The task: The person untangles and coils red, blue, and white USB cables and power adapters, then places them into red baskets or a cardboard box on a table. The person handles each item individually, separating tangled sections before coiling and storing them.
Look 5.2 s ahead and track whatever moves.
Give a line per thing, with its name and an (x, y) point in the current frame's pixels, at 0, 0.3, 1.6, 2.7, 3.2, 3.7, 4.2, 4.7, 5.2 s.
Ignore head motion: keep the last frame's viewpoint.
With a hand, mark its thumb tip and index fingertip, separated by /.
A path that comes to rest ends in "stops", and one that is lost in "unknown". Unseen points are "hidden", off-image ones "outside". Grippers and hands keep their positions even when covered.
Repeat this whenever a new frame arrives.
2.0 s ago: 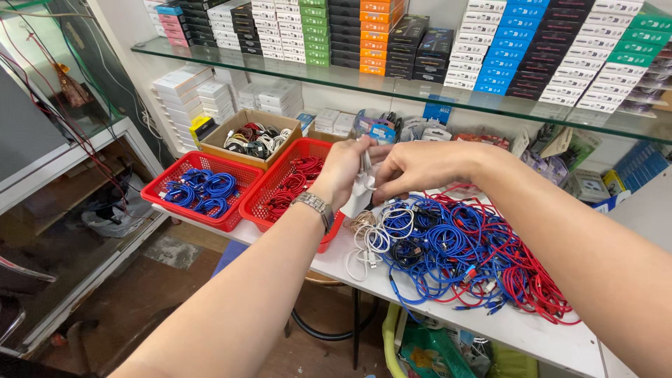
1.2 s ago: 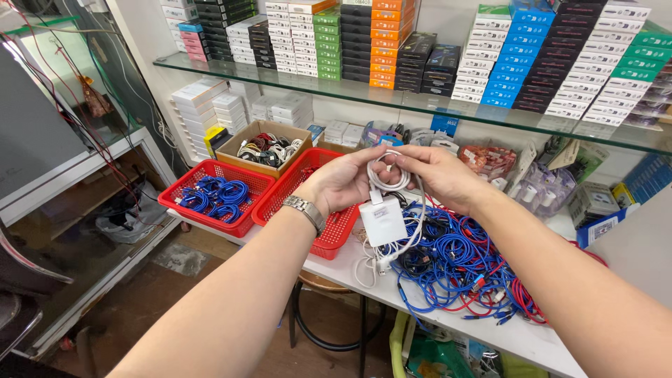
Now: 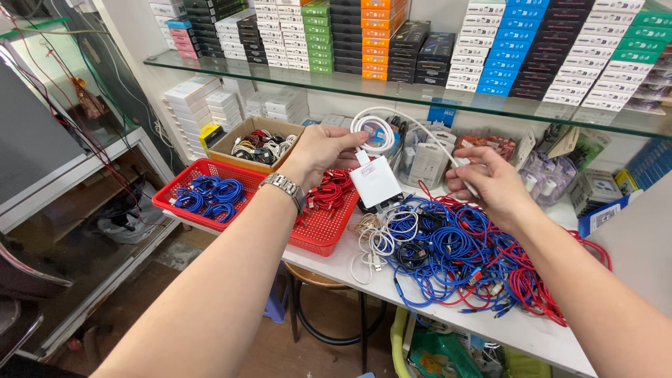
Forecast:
white power adapter with cable: (373, 171) (369, 175) (365, 194) (358, 200) (361, 197) (364, 207) (346, 215) (277, 206) (214, 200)
left hand: (364, 137)/(365, 142) (367, 143)/(365, 149) (372, 164)/(365, 168) (367, 160)/(374, 169) (371, 151)/(379, 167) (378, 166)/(384, 174) (347, 183)/(343, 183) (262, 175)/(263, 177) (197, 173)/(201, 177)
right hand: (456, 171)/(453, 155) (444, 186)/(425, 169) (396, 144)/(385, 162) (397, 132)/(392, 129) (391, 154)/(376, 159) (393, 164)/(383, 169) (376, 175)/(360, 172) (282, 181)/(282, 168) (203, 183)/(213, 176)

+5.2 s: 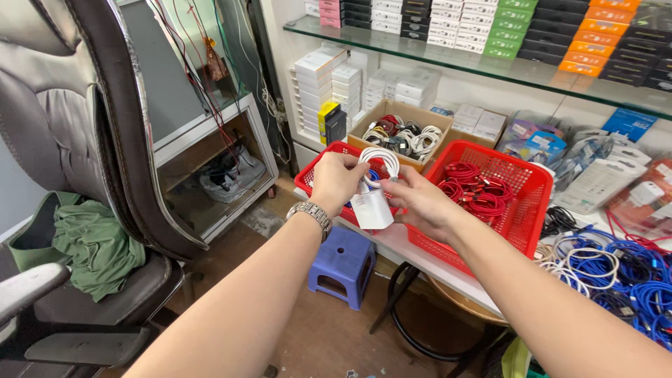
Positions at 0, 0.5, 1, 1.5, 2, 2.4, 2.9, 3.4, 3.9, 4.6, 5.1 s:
white power adapter with cable: (372, 197) (378, 140) (376, 126) (367, 141) stops
white USB cable: (562, 275) (562, 275) (562, 275) (562, 275) (562, 275) (562, 275) (562, 275) (562, 275) (562, 288) (617, 271) (647, 255)
left hand: (368, 166)/(366, 170) (365, 118)/(365, 121) (366, 114)/(362, 113) (351, 136)/(348, 136) (355, 134)/(358, 129) (364, 129)/(369, 123) (401, 130)/(404, 131) (485, 165)/(490, 168) (577, 217)/(580, 219) (583, 225)/(581, 235) (603, 265)/(595, 257)
right hand: (383, 182)/(381, 172) (378, 139)/(381, 103) (378, 127)/(380, 104) (374, 153)/(375, 130) (377, 155)/(370, 137) (391, 135)/(387, 128) (410, 136)/(405, 134) (490, 171)/(492, 167) (588, 280)/(586, 273) (661, 206)/(638, 209) outside

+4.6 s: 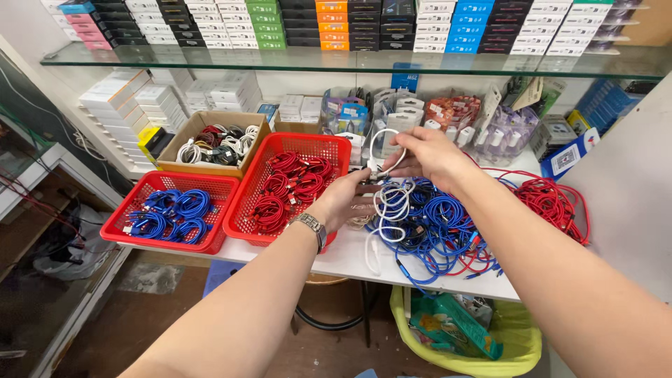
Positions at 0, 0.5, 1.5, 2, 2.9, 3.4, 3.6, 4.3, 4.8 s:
white USB cable: (386, 200) (385, 175) (409, 213) (394, 256) (396, 244) (412, 222) (406, 206) (378, 209) (397, 217)
left hand: (365, 170)/(376, 177) (372, 200)/(376, 193) (348, 136)/(374, 132) (350, 148)/(362, 155) (343, 131)/(366, 124) (365, 210)/(356, 203) (378, 250)/(372, 252) (354, 136)/(379, 139) (395, 215)/(399, 247)
right hand: (400, 137)/(393, 144) (419, 83)/(406, 90) (419, 186)/(410, 184) (385, 228)/(369, 233) (388, 224)/(374, 225) (418, 197)/(412, 186) (431, 194)/(433, 190) (380, 247)/(367, 254) (439, 215)/(432, 217)

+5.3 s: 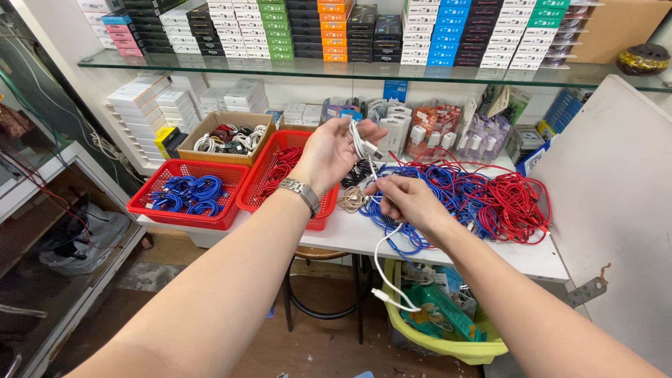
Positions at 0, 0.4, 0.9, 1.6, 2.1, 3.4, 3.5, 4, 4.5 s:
white USB cable: (369, 158) (377, 175) (374, 170) (377, 183) (384, 175) (387, 148) (386, 148) (394, 153) (394, 143)
left hand: (345, 116)/(367, 121) (380, 183)/(368, 189) (361, 136)/(381, 151) (374, 164)/(382, 189) (376, 154)/(385, 167) (381, 150)/(380, 152) (380, 151)/(378, 152) (390, 157)/(387, 151) (393, 144)/(392, 142)
right hand: (379, 183)/(366, 194) (384, 195)/(381, 201) (413, 176)/(401, 181) (395, 165)/(391, 168) (395, 164)/(387, 165) (392, 176)/(403, 166) (393, 176)/(400, 167) (398, 163)/(399, 169) (400, 156)/(405, 162)

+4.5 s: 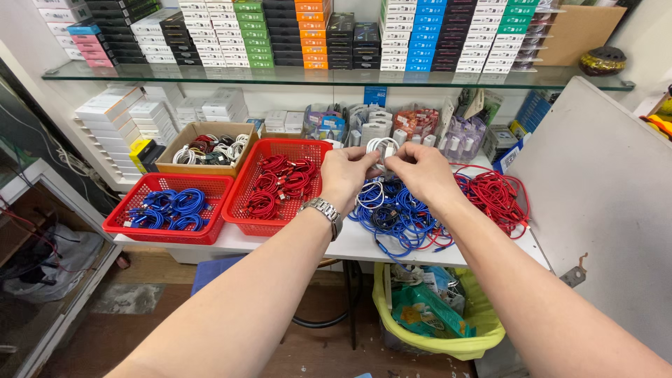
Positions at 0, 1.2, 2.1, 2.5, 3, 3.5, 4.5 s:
white USB cable: (382, 150) (382, 165) (374, 175) (361, 174) (334, 188) (293, 150) (226, 153)
left hand: (381, 151)/(380, 149) (373, 157)/(378, 144) (369, 172)/(369, 158) (345, 170)/(350, 148) (316, 193)/(320, 162) (274, 148)/(281, 145) (225, 161)/(229, 155)
right hand: (389, 163)/(393, 168) (393, 158)/(384, 161) (384, 161)/(376, 164) (371, 159)/(359, 158) (337, 180)/(331, 181) (303, 150)/(296, 142) (232, 153)/(233, 144)

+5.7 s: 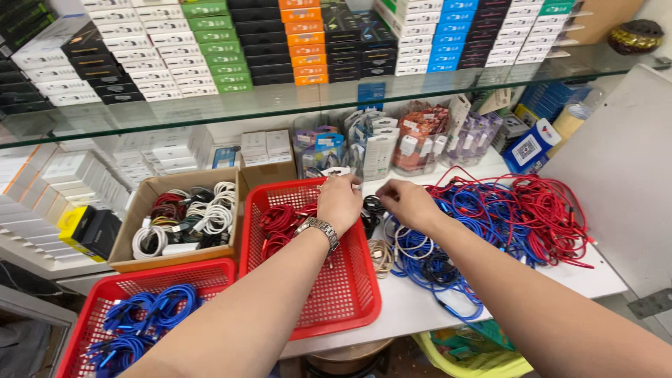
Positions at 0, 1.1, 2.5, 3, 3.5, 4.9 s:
off-white USB cable: (414, 243) (406, 168) (393, 316) (409, 312) (417, 287) (446, 359)
left hand: (355, 188)/(358, 182) (375, 188)/(377, 189) (396, 268)/(400, 266) (388, 316)/(377, 306) (384, 266)/(391, 300) (407, 279)/(420, 298)
right hand: (384, 203)/(382, 196) (440, 107)/(420, 100) (415, 269)/(405, 276) (438, 234)/(424, 235) (449, 304)/(420, 271) (459, 288)/(442, 266)

